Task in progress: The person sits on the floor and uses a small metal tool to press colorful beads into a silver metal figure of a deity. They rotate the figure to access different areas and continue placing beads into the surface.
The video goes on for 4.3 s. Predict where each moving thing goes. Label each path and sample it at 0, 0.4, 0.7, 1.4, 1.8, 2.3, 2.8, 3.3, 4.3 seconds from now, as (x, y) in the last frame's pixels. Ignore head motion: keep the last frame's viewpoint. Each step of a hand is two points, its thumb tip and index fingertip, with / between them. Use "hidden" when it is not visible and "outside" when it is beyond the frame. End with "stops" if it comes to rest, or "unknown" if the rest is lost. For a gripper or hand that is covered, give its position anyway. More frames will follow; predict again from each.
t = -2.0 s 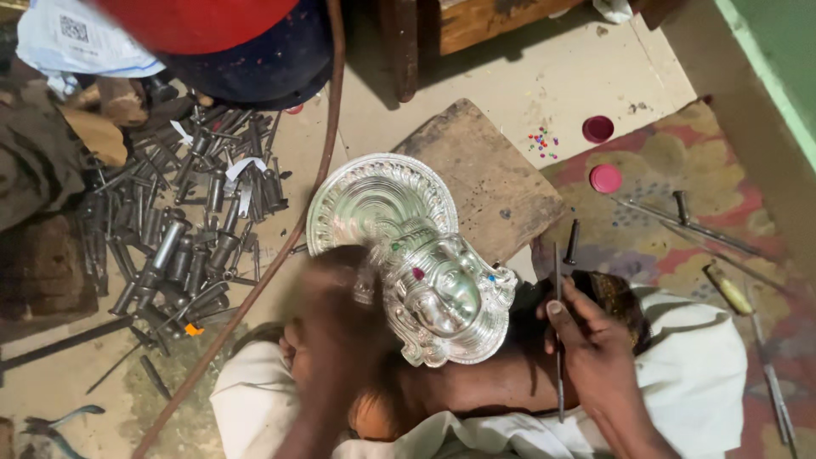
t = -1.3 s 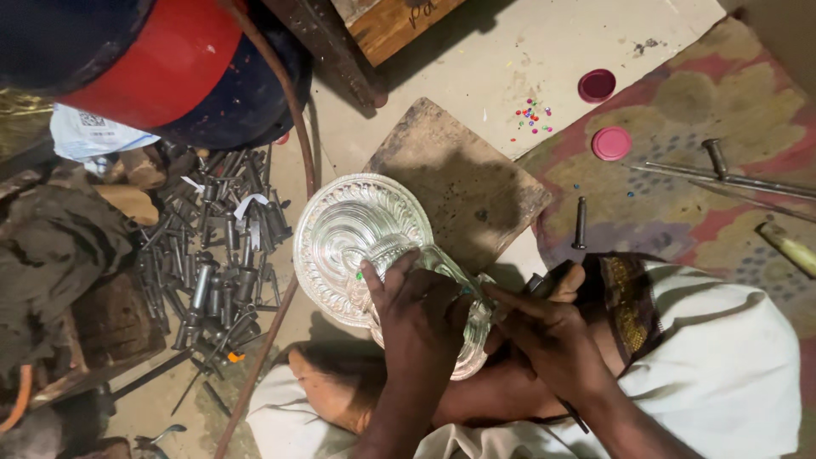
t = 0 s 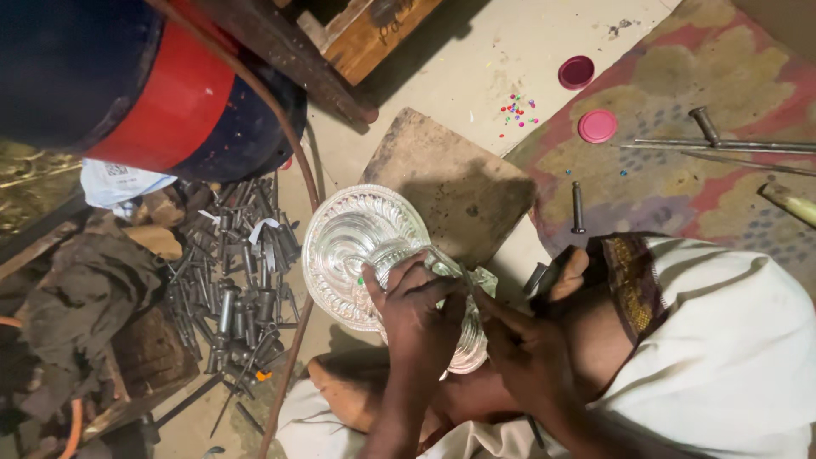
silver deity figure: (389, 274) (379, 271) (385, 274) (405, 265) (405, 264) (389, 268) (385, 262) (397, 258) (383, 266)
thin metal file: (500, 353) (494, 354) (526, 347) (530, 337) (492, 312) (484, 320) (486, 320) (585, 325) (671, 189)
short brass rod: (791, 204) (791, 204) (791, 204) (791, 204) (791, 204) hidden hidden hidden (793, 185)
left hand: (462, 295)/(464, 291) (460, 298)/(460, 296) (456, 296)/(456, 293) (453, 300)/(454, 284) (450, 303)/(453, 287) (447, 302)/(452, 296) (446, 295)/(450, 292) (453, 295)/(454, 283) (431, 300)/(445, 285)
right hand: (492, 327)/(480, 291) (491, 323)/(478, 299) (527, 312)/(510, 285) (500, 323)/(482, 297) (483, 326)/(467, 300) (479, 334)/(468, 301) (484, 349)/(471, 317) (561, 304)/(547, 277) (776, 191)/(774, 177)

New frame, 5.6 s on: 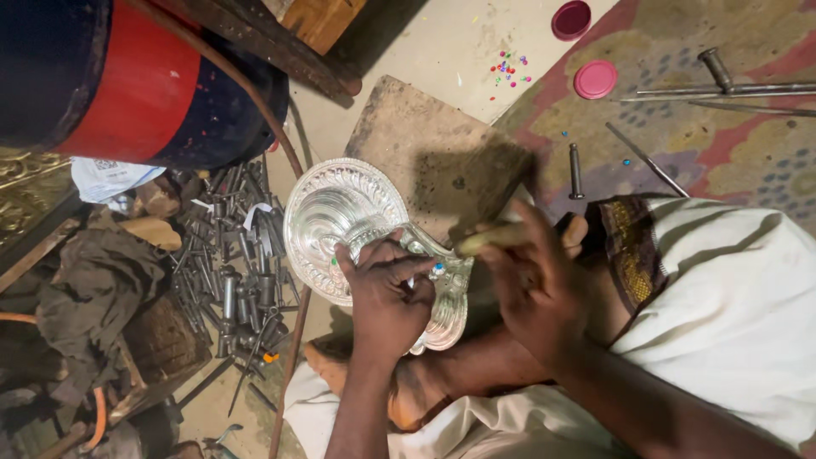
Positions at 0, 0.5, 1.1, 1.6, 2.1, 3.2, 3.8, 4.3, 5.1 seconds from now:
silver deity figure: (370, 249) (371, 247) (369, 253) (374, 255) (366, 257) (286, 364) (288, 360) (312, 372) (385, 400)
short brass rod: (493, 238) (478, 250) (494, 245) (486, 312) (469, 314) (431, 366) hidden hidden hidden
left hand: (425, 283)/(436, 267) (422, 283)/(435, 267) (420, 281)/(433, 270) (374, 264)/(384, 241) (245, 219)/(285, 216) (137, 354)/(180, 302) (126, 380)/(170, 323) (152, 445)/(195, 403) (294, 402)/(282, 384)
right hand: (483, 252)/(497, 212) (467, 260)/(474, 218) (486, 248)/(504, 208) (491, 285)/(477, 289) (441, 316)/(435, 310) (429, 401)/(414, 377) (436, 393)/(434, 373) (449, 371)/(439, 354) (595, 205)/(559, 187)

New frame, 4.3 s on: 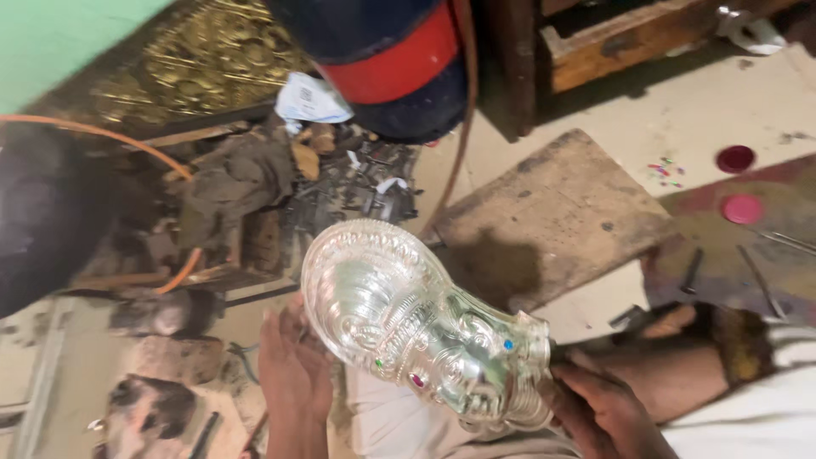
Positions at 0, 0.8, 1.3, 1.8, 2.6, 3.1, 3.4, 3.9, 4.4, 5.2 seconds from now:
silver deity figure: (414, 325) (452, 385) (471, 401) (466, 420) (448, 427) stops
small flat steel chisel: (627, 317) (627, 317) (625, 332) (684, 342) (578, 390) (558, 384) (542, 388) (529, 390) (535, 400) (576, 394)
left hand: (264, 313)/(300, 302) (380, 343)/(369, 326) (499, 323)/(488, 321) (555, 420)/(519, 363) (559, 419)/(509, 384) (563, 426)/(508, 388) (564, 424)/(509, 388) (562, 423)/(512, 387) (556, 434)/(513, 388) (557, 423)/(508, 382)
right hand: (540, 382)/(532, 365) (707, 318)/(679, 288) (629, 323)/(626, 313) (704, 363)/(697, 341) (614, 404)/(618, 368) (602, 406)/(594, 363) (597, 413)/(575, 368) (589, 421)/(562, 385) (623, 453)/(562, 407) (623, 405)/(619, 367)

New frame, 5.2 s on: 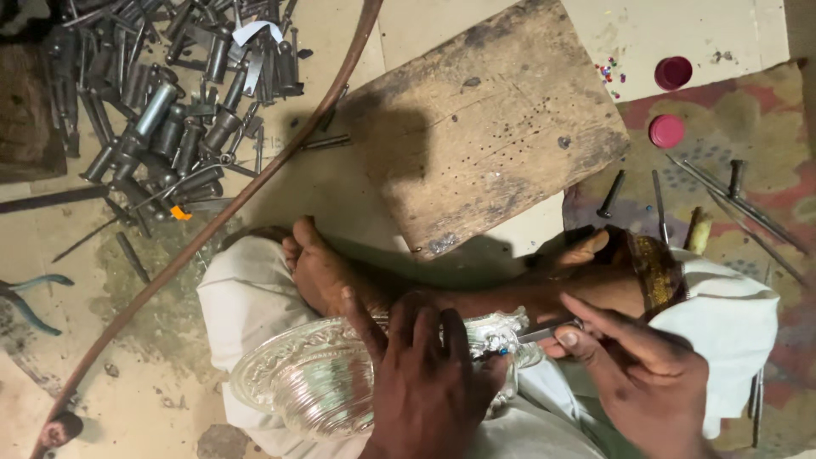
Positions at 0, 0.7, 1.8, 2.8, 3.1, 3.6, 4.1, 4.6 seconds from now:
silver deity figure: (376, 375) (375, 380) (373, 373) (398, 359) (402, 358) (397, 357) (386, 366) (384, 369)
small flat steel chisel: (542, 334) (541, 337) (524, 339) (530, 337) (534, 337) (524, 333) stops
right hand: (570, 332)/(573, 293) (561, 343)/(571, 307) (548, 341)/(557, 302) (549, 354)/(561, 319) (546, 353)/(560, 320) (539, 339)/(552, 301) (541, 338)/(555, 297) (532, 341)/(541, 304)

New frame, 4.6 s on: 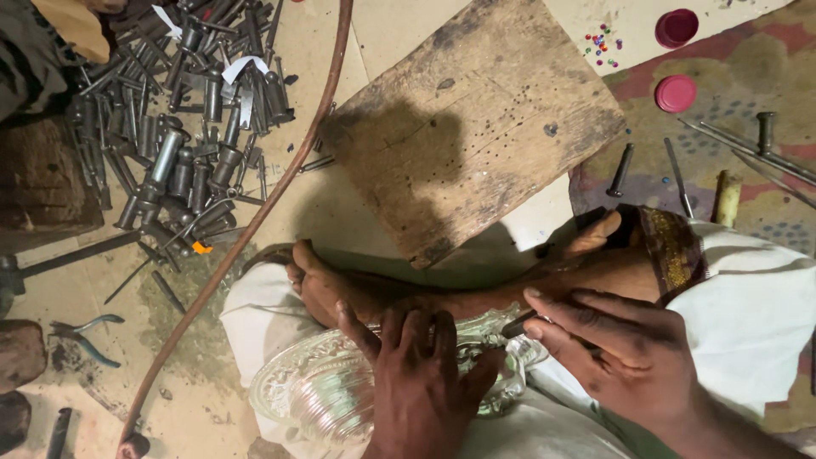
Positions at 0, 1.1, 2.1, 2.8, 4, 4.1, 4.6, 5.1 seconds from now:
silver deity figure: (386, 377) (398, 370) (384, 373) (378, 376) (382, 370) (380, 372) (381, 374) (407, 373)
small flat steel chisel: (518, 325) (532, 329) (514, 330) (495, 331) (517, 329) (521, 326) (525, 310) (559, 340)
left hand: (500, 348)/(449, 321) (506, 353)/(453, 307) (497, 348)/(448, 317) (494, 347)/(446, 320) (497, 347)/(443, 312) (496, 348)/(444, 311) (494, 344)/(445, 318) (462, 353)/(424, 308)
right hand: (530, 335)/(532, 297) (553, 338)/(565, 305) (532, 333)/(534, 293) (525, 346)/(507, 317) (539, 330)/(548, 292) (538, 330)/(550, 292) (538, 324)/(544, 280) (568, 326)/(548, 310)

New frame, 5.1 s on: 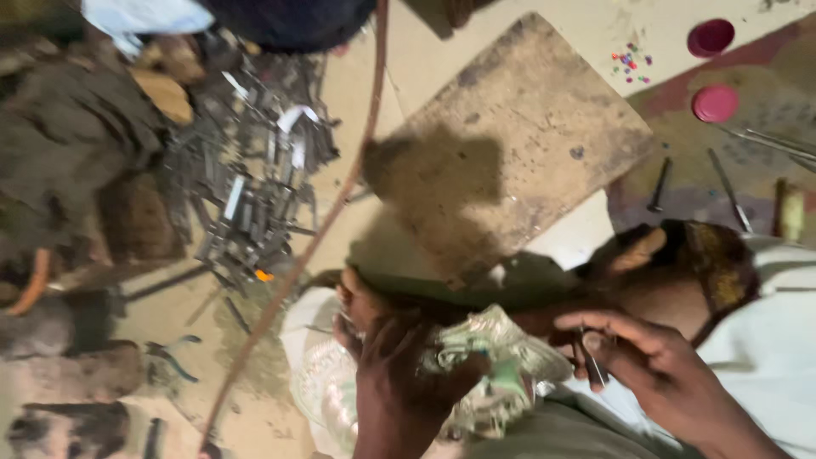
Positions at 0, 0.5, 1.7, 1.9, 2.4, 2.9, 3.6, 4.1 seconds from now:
silver deity figure: (433, 385) (416, 414) (447, 457) outside outside outside outside outside
small flat steel chisel: (589, 357) (556, 315) (553, 381) (554, 375) (552, 392) (534, 405) (501, 425) (582, 365)
left hand: (484, 366)/(447, 325) (459, 383)/(415, 369) (487, 435)/(416, 389) (490, 436)/(426, 394) (493, 445)/(425, 423) (487, 447)/(423, 430) (475, 451)/(418, 430) (479, 456)/(416, 433)
right hand: (596, 342)/(576, 327) (556, 312)/(539, 280) (574, 384)/(583, 334) (590, 381)/(598, 333) (591, 412)/(569, 372) (589, 437)/(523, 399) outside/(513, 439) (616, 350)/(613, 302)

